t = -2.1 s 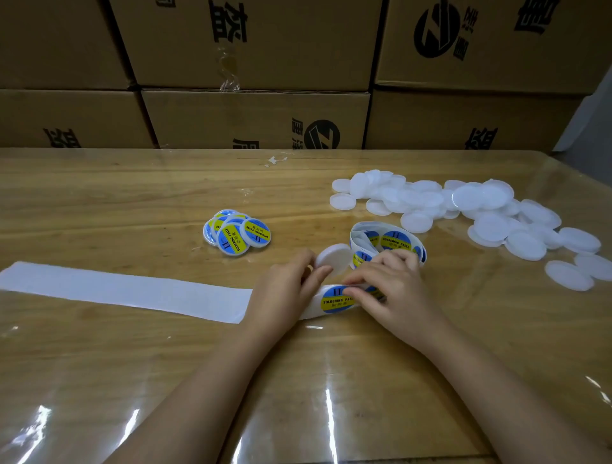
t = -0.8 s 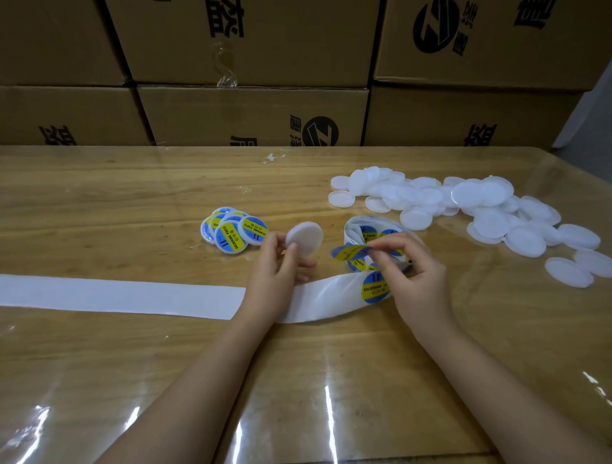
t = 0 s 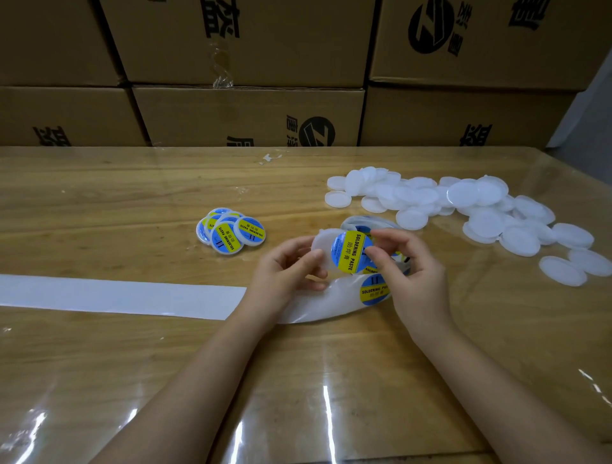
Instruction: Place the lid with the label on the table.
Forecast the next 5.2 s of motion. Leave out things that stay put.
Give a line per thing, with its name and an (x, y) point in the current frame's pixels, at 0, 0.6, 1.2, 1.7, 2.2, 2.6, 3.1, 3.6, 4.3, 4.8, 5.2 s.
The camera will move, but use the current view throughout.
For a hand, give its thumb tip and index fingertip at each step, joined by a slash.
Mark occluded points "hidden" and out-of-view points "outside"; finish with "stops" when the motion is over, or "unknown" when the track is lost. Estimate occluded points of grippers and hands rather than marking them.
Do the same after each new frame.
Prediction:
white round lid: (327, 248) (339, 256) (343, 257) (345, 260) (342, 257) (340, 246) (340, 260) (339, 257) (327, 245) (333, 273) (322, 254)
blue and yellow round label: (352, 252) (345, 258) (346, 259) (348, 262) (344, 258) (340, 246) (340, 260) (339, 257) (327, 245) (333, 273) (322, 254)
left hand: (319, 254)/(327, 242) (323, 257)/(334, 254) (329, 259)/(339, 255) (334, 262)/(341, 258) (329, 257)/(337, 258) (315, 249)/(327, 256) (321, 252)/(326, 267) (319, 250)/(327, 265) (304, 236)/(321, 249) (314, 248)/(330, 265) (301, 238)/(325, 250)
right hand: (367, 248)/(371, 235) (359, 255)/(359, 246) (358, 253)/(359, 244) (357, 252)/(359, 243) (359, 249)/(373, 243) (372, 247)/(363, 247) (356, 250)/(342, 232) (344, 256)/(329, 235) (358, 256)/(340, 241) (356, 256)/(337, 236) (367, 251)/(346, 232)

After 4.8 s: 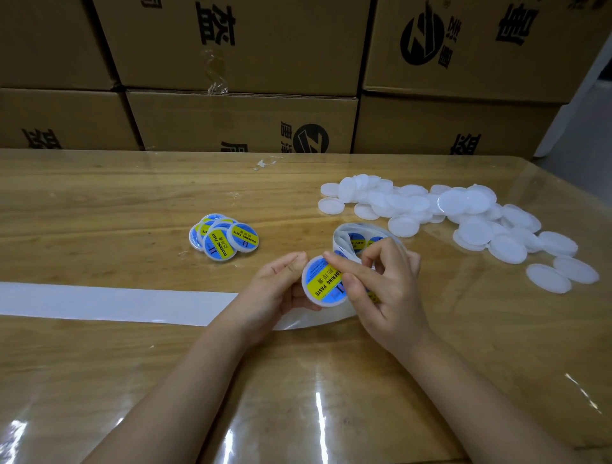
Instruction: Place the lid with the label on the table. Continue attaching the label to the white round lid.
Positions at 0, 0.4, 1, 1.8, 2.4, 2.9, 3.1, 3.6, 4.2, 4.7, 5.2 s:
white round lid: (326, 280) (316, 262) (322, 258) (312, 253) (335, 272) (333, 271) (339, 280) (285, 243) (225, 248) (220, 253) (231, 253)
blue and yellow round label: (326, 280) (316, 262) (322, 258) (312, 253) (335, 272) (333, 271) (339, 280) (285, 243) (225, 248) (220, 253) (231, 253)
left hand: (307, 255)/(323, 273) (295, 246)/(318, 258) (300, 244)/(321, 262) (289, 241)/(311, 250) (334, 286)/(333, 256) (328, 280)/(331, 245) (341, 289)/(344, 253) (280, 249)/(277, 218) (226, 253)/(216, 254) (218, 258)/(210, 244) (255, 257)/(253, 252)
right hand: (349, 264)/(330, 244) (359, 259)/(339, 239) (330, 275)/(309, 260) (335, 274)/(315, 261) (337, 264)/(340, 248) (349, 263)/(345, 250) (349, 262)/(355, 269) (374, 254)/(364, 251) (368, 256)/(362, 254) stops

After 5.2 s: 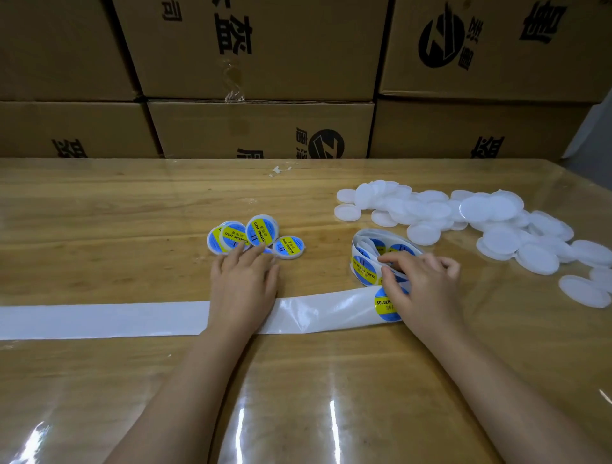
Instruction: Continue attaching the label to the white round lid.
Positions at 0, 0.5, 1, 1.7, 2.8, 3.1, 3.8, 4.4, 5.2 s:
white round lid: (424, 233) (424, 233) (431, 239) (418, 247) (330, 389) (328, 379) (345, 289) (322, 273) (329, 277)
label roll with backing strip: (383, 255) (398, 263) (388, 268) (387, 266) (387, 265) (383, 264) (384, 255) (390, 253) (395, 255)
blue and yellow round label: (386, 304) (388, 300) (360, 313) (357, 312) (347, 302) (345, 299) (339, 305) (333, 309) (337, 313)
left hand: (271, 265)/(269, 260) (326, 297)/(336, 286) (350, 293)/(350, 283) (336, 287)/(340, 292) (355, 320)/(361, 297) (339, 303)/(350, 274) (336, 281)/(333, 292) (307, 258)/(301, 280) (321, 271)/(313, 285)
right hand: (387, 267)/(380, 265) (446, 240)/(435, 226) (423, 260)/(419, 241) (416, 262)/(417, 245) (327, 340)/(341, 327) (314, 407)/(307, 348) (337, 307)/(341, 252) (361, 275)/(363, 274) (351, 302)/(339, 292)

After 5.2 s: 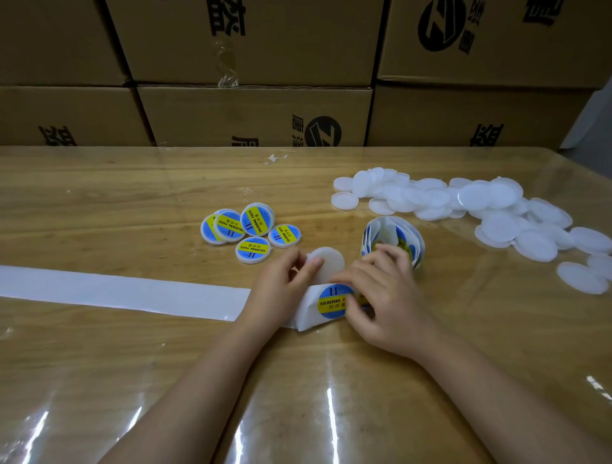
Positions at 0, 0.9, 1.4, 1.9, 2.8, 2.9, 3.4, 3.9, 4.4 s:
white round lid: (325, 265) (324, 267) (315, 257) (319, 241) (345, 256) (345, 256) (351, 258) (345, 249) (341, 251)
blue and yellow round label: (334, 301) (332, 308) (352, 286) (357, 250) (347, 258) (347, 258) (353, 259) (345, 250) (341, 251)
left hand: (318, 259)/(310, 273) (320, 262)/(309, 276) (306, 261)/(305, 265) (306, 249)/(314, 245) (329, 267)/(340, 259) (329, 267)/(339, 258) (338, 275)/(346, 264) (330, 262)/(338, 252) (324, 257)/(337, 260)
right hand: (348, 290)/(336, 280) (334, 287)/(332, 291) (354, 264)/(349, 268) (387, 249)/(378, 245) (363, 254)/(365, 245) (364, 255)/(366, 245) (364, 255)/(368, 246) (368, 249)/(381, 244) (370, 248)/(360, 239)

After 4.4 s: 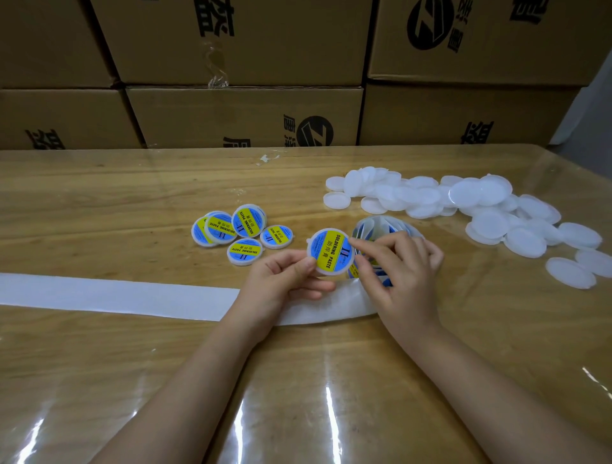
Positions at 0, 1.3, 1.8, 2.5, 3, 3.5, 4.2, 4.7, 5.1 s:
white round lid: (331, 252) (331, 268) (328, 266) (320, 268) (319, 269) (319, 258) (321, 252) stops
blue and yellow round label: (331, 252) (331, 269) (328, 266) (319, 268) (319, 269) (319, 258) (321, 252) stops
left hand: (315, 258)/(328, 261) (309, 256)/(333, 261) (306, 252)/(326, 267) (298, 246)/(327, 249) (298, 246)/(324, 254) (298, 244)/(317, 260) (302, 248)/(312, 254) (317, 260)/(315, 259) (322, 274)/(320, 254)
right hand: (360, 248)/(351, 239) (348, 254)/(333, 239) (329, 271)/(312, 256) (348, 258)/(332, 243) (349, 260)/(333, 244) (331, 275)/(311, 264) (338, 265)/(323, 252) (334, 269)/(327, 241) (334, 269)/(323, 255)

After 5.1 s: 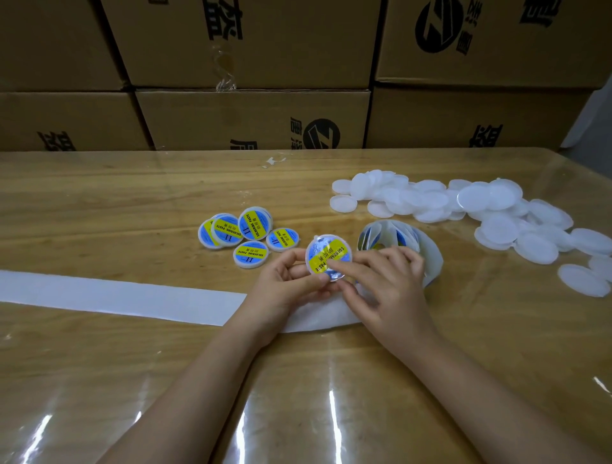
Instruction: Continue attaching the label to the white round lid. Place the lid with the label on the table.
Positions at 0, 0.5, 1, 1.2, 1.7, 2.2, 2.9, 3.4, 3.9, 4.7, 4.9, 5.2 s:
white round lid: (329, 257) (326, 256) (322, 266) (321, 267) (263, 237) (252, 249) (261, 245) (253, 245) stops
blue and yellow round label: (329, 257) (326, 256) (322, 266) (321, 267) (263, 237) (252, 249) stops
left hand: (329, 278)/(327, 258) (315, 262)/(324, 254) (309, 253)/(325, 259) (309, 251)/(321, 261) (248, 236)/(248, 230) (243, 253)/(239, 236) (272, 252)/(270, 238) (327, 290)/(333, 286) (307, 285)/(316, 267) (327, 289)/(326, 291) (311, 288)/(311, 290) (311, 286)/(324, 263)
right hand: (341, 273)/(330, 259) (345, 276)/(336, 255) (337, 282)/(333, 250) (336, 283)/(330, 252) (352, 275)/(341, 252) (353, 274)/(341, 258) (352, 277)/(339, 264) (367, 266)/(362, 251) (377, 265)/(374, 260) (377, 261)/(382, 259) (379, 259)/(386, 259) (381, 259)/(384, 268)

